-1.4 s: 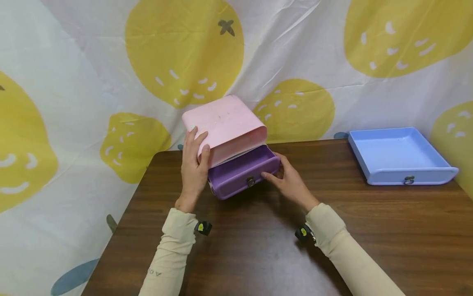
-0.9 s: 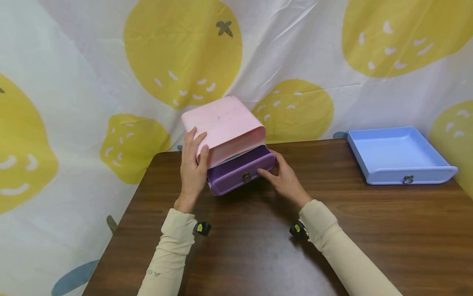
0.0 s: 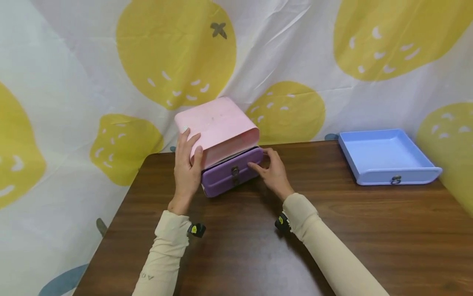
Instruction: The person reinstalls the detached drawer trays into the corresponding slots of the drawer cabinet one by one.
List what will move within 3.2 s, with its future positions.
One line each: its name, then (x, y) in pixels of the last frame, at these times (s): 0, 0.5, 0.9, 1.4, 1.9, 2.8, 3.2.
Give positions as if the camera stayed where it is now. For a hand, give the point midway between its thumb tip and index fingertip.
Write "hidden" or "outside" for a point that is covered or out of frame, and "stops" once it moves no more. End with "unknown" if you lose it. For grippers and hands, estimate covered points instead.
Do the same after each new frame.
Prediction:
light blue drawer tray: (387, 157) (387, 157) (387, 157) (387, 157) (387, 157) (375, 160) (356, 164)
right hand: (256, 157) (256, 156) (257, 156) (288, 164) (339, 161) (346, 175) (327, 179)

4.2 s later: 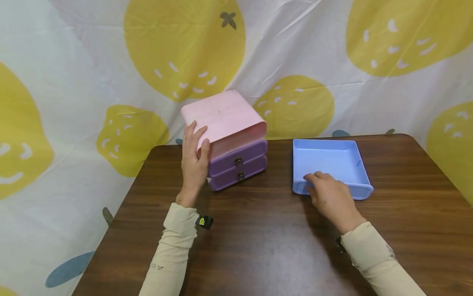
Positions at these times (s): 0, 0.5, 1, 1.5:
light blue drawer tray: (330, 167) (328, 167) (330, 169) (320, 161)
right hand: (306, 181) (334, 180) (348, 191) (344, 185)

